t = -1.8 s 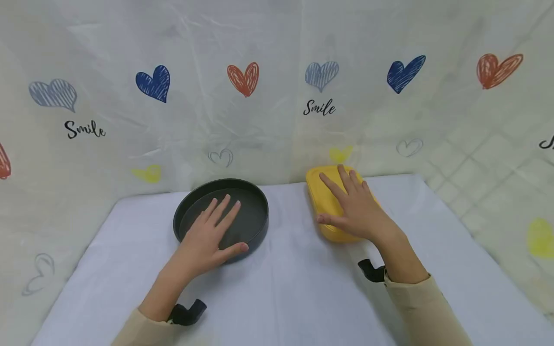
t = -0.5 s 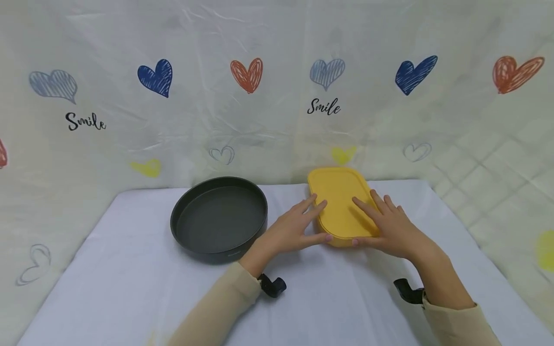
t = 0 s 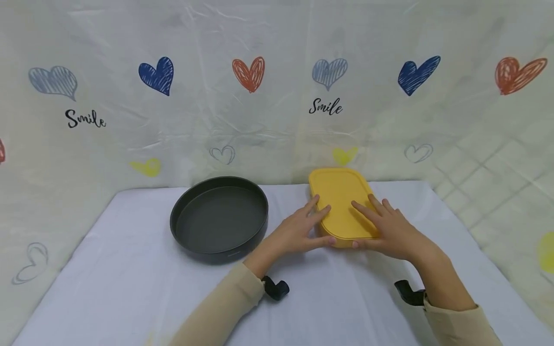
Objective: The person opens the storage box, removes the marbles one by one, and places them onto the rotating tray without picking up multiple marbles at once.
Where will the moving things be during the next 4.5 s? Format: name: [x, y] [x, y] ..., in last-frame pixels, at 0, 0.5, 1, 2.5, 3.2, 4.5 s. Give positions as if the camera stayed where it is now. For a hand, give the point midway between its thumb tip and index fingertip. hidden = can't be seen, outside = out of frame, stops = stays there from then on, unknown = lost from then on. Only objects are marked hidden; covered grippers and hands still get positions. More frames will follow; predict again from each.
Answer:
yellow box lid: [344, 203] [344, 203] [346, 202] [345, 200] [346, 192] [362, 177]
left hand: [340, 224] [342, 226] [343, 226] [342, 221] [334, 213] unknown
right hand: [360, 225] [361, 228] [361, 228] [361, 225] [366, 215] [397, 192]

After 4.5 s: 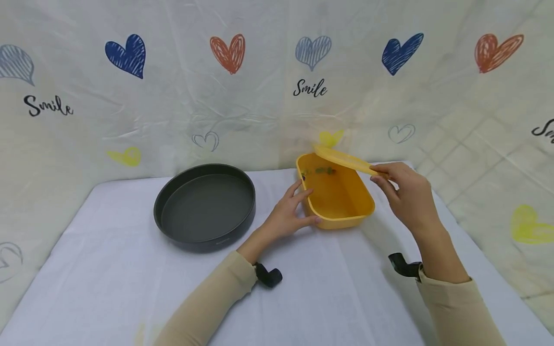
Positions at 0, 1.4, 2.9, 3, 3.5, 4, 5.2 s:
yellow box lid: [348, 161] [380, 147] [385, 189] [384, 190] [370, 189] stops
right hand: [381, 174] [429, 158] [408, 221] [406, 221] [409, 187] [344, 136] [312, 181]

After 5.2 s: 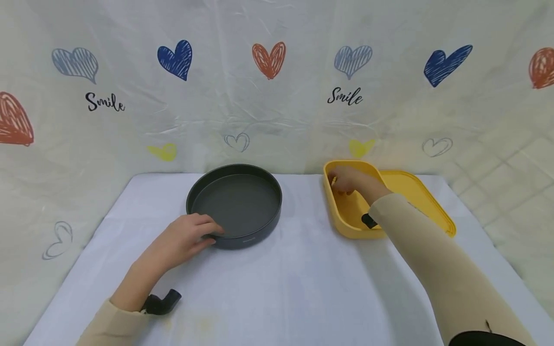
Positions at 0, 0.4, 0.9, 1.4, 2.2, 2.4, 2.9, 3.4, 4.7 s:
blue marble: hidden hidden hidden hidden [312, 155] [302, 153] [275, 162] [263, 169] hidden
right hand: [340, 189] [340, 186] [341, 183] [339, 177] [321, 152] [311, 150] [285, 158] [273, 166] [249, 194]

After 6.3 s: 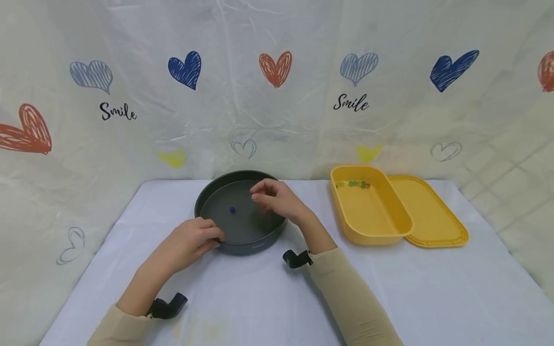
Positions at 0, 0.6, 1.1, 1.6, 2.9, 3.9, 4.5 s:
right hand: [261, 196] [327, 158] [363, 173] [363, 184] [345, 189] [349, 156] [321, 165]

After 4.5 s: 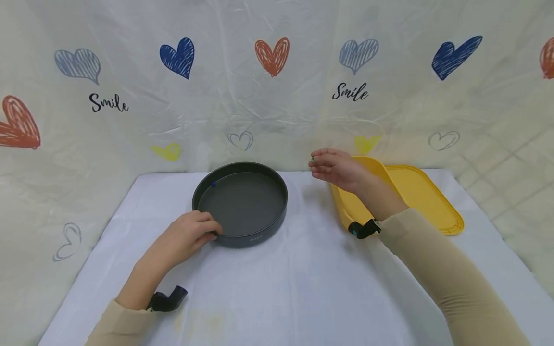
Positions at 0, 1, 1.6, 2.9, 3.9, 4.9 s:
green glass marble: [313, 158] [266, 182] [245, 197] hidden [205, 190] [205, 190]
right hand: [320, 157] [273, 181] [253, 196] [250, 220] [274, 190] [330, 160]

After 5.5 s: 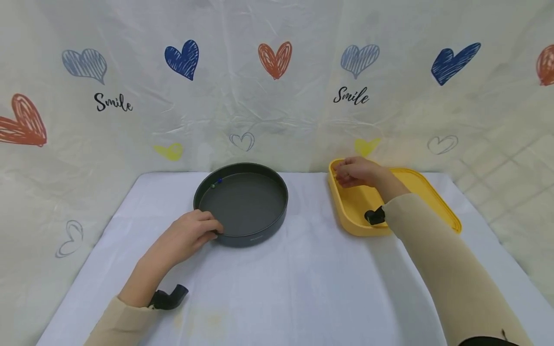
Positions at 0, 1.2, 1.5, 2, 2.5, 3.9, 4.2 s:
green glass marble: hidden hidden hidden [332, 159] [318, 163] [291, 178] [286, 179]
right hand: [343, 172] [341, 187] [344, 175] [339, 159] [326, 162] [299, 179] [295, 179]

